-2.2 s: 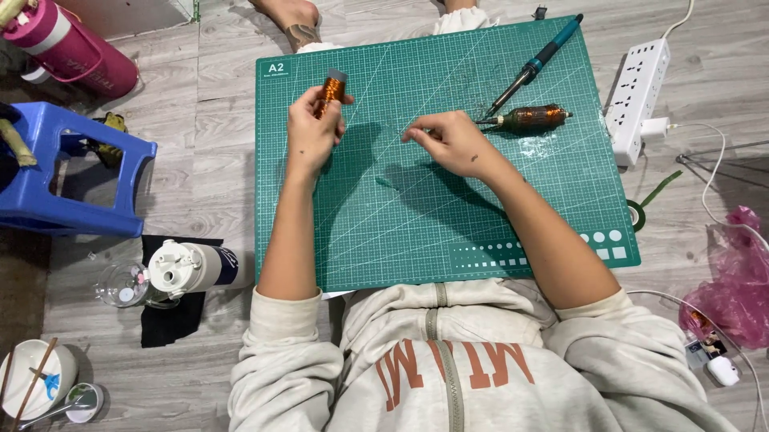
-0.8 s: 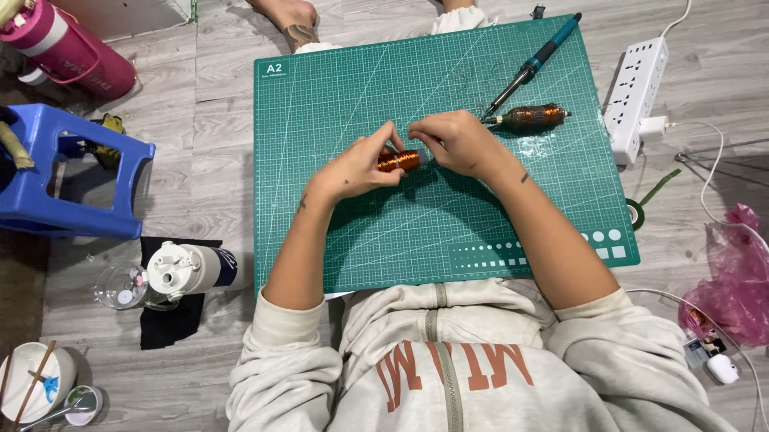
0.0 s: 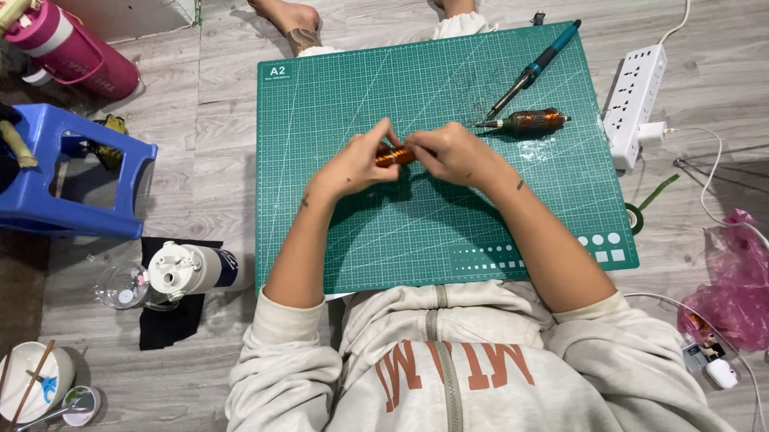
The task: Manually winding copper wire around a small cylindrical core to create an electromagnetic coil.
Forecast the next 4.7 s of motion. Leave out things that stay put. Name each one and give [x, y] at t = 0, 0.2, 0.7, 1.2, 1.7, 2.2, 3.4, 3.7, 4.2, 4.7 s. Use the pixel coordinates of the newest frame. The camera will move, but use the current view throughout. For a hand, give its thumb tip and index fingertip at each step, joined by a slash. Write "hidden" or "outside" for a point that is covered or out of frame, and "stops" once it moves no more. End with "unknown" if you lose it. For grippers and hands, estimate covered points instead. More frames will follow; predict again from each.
gray tube wound with copper wire: [393, 156] [401, 167] [381, 170] [378, 167] [363, 149] [369, 146] [390, 178] [367, 145] [370, 141] [375, 146]
left hand: [398, 170]/[395, 147] [408, 180]/[408, 154] [384, 180]/[387, 159] [382, 181]/[382, 159] [368, 160]/[363, 138] [374, 159]/[372, 134] [393, 192]/[401, 163] [374, 157]/[368, 133] [378, 153]/[372, 129] [382, 157]/[380, 136]
right hand: [414, 143]/[411, 152] [419, 137]/[408, 148] [401, 148]/[400, 156] [398, 156]/[393, 161] [399, 164]/[390, 173] [399, 164]/[393, 170] [413, 143]/[401, 147] [404, 165]/[395, 170] stops

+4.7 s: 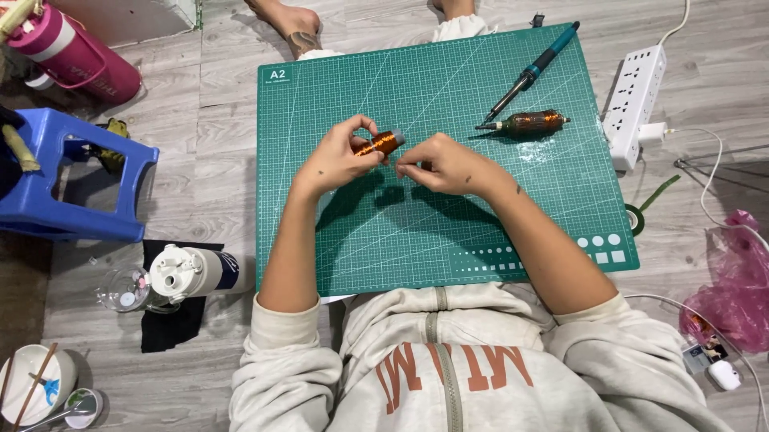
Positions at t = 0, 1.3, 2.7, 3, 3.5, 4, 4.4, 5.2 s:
gray tube wound with copper wire: [375, 146] [376, 127] [217, 89] [200, 78] [131, 68] [230, 72] [295, 77] [327, 95]
left hand: [381, 157]/[380, 136] [379, 138]/[391, 121] [214, 86]/[211, 65] [203, 72]/[199, 47] [123, 58]/[111, 31] [237, 67]/[231, 36] [303, 76]/[299, 45] [325, 88]/[330, 64]
right hand: [406, 163]/[396, 171] [426, 119]/[405, 99] [524, 63]/[516, 71] [593, 65]/[579, 82] [691, 39]/[670, 40] [588, 178]/[550, 128] [452, 145]/[451, 88] [425, 136]/[408, 119]

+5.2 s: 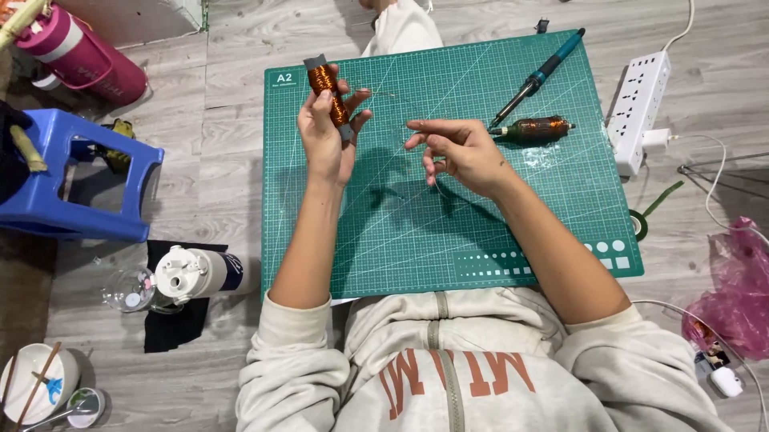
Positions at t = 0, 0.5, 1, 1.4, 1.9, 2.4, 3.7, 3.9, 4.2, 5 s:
gray tube wound with copper wire: [329, 97] [358, 109] [369, 112] [358, 110] [363, 112] [367, 109] [326, 103] [314, 103] [308, 103] [296, 102]
left hand: [328, 90]/[333, 66] [356, 101]/[368, 82] [368, 106]/[380, 86] [354, 103]/[369, 86] [356, 101]/[375, 82] [359, 100]/[380, 82] [322, 97]/[326, 79] [306, 97]/[312, 80] [302, 94]/[307, 76] [285, 97]/[292, 76]
right hand: [427, 139]/[410, 122] [421, 132]/[408, 110] [411, 131]/[405, 121] [407, 138]/[440, 109] [440, 115]/[417, 126] [448, 106]/[425, 120] [488, 84]/[467, 70] [492, 82]/[481, 97] [510, 77]/[502, 95] [521, 71]/[511, 75]

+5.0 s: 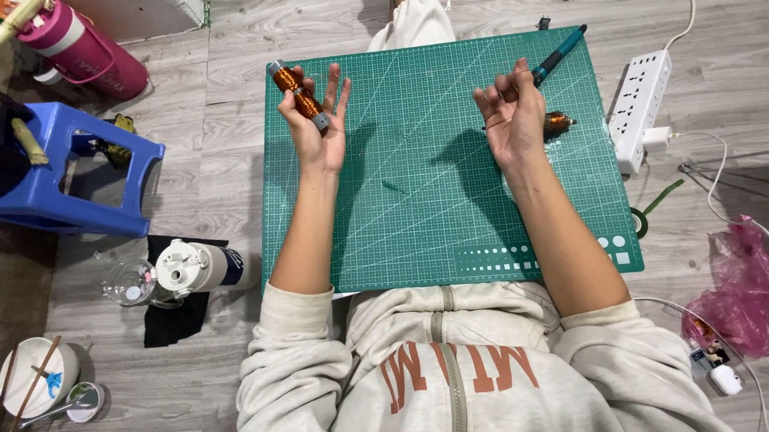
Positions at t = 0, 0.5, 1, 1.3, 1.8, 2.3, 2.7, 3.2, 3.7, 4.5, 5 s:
gray tube wound with copper wire: [299, 96] [305, 95] [304, 97] [305, 96] [315, 93] [337, 86] [371, 91] [389, 101] [382, 97] [398, 109] [404, 114]
left hand: [288, 91]/[295, 69] [299, 88]/[302, 68] [294, 89]/[299, 71] [295, 90]/[298, 71] [309, 87]/[312, 67] [342, 85]/[347, 62] [375, 95]/[385, 75] [399, 105]/[409, 85] [388, 102]/[398, 83] [407, 116]/[414, 97] [411, 120]/[420, 108]
right hand: [524, 66]/[514, 70] [535, 65]/[508, 59] [524, 65]/[518, 42] [537, 59]/[512, 54] [531, 74]/[522, 77] [473, 93]/[474, 86] [432, 142]/[420, 101] [419, 122]/[420, 115] [433, 121]/[431, 106] [428, 110]/[425, 114] [419, 118]/[417, 124]

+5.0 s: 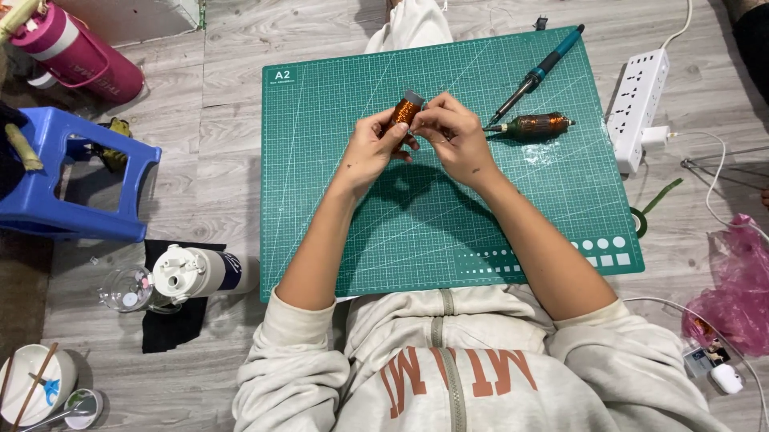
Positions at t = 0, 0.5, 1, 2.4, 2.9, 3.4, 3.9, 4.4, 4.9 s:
gray tube wound with copper wire: [400, 118] [380, 105] [388, 111] [383, 119] [402, 154] [382, 124] [395, 150] [405, 153] [383, 107]
left hand: [408, 123]/[416, 111] [384, 112]/[392, 101] [396, 118]/[399, 101] [391, 126]/[390, 107] [403, 169]/[403, 142] [388, 133]/[396, 119] [399, 163]/[395, 138] [406, 168]/[411, 138] [388, 116]/[396, 103]
right hand: [416, 121]/[413, 128] [422, 123]/[419, 130] [428, 131]/[413, 125] [416, 128]/[407, 124] [420, 130]/[410, 126] [417, 135]/[413, 134] [417, 141]/[417, 141] [423, 140]/[421, 141] [423, 129]/[428, 132]

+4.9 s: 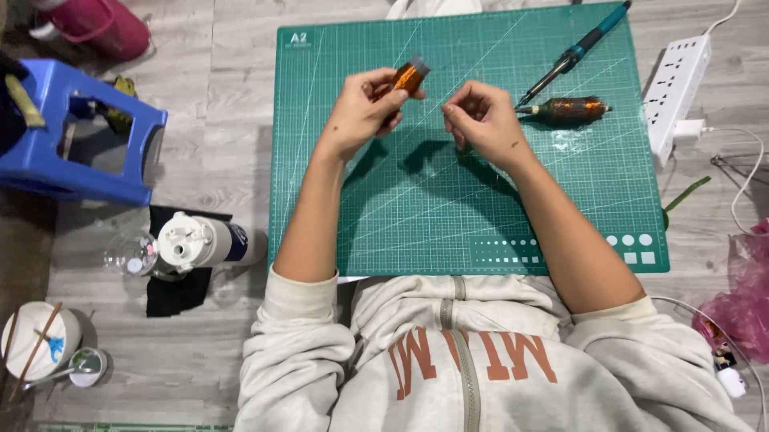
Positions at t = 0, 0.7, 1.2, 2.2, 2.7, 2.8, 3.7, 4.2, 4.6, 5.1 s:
gray tube wound with copper wire: [402, 84] [377, 69] [367, 67] [394, 80] [396, 78] [398, 77] [371, 67] [378, 70] [369, 65] [366, 66]
left hand: [407, 94]/[417, 80] [386, 78]/[387, 60] [376, 70]/[375, 57] [405, 83]/[402, 69] [408, 83]/[405, 67] [412, 86]/[407, 66] [384, 78]/[379, 50] [396, 82]/[385, 52] [384, 74]/[374, 49] [381, 73]/[372, 49]
right hand: [443, 109]/[448, 113] [453, 106]/[452, 100] [445, 108]/[445, 102] [429, 130]/[430, 122] [424, 132]/[420, 129] [423, 138]/[424, 134] [453, 94]/[450, 95] [438, 109]/[437, 101] [444, 107]/[435, 92] [451, 103]/[436, 95]

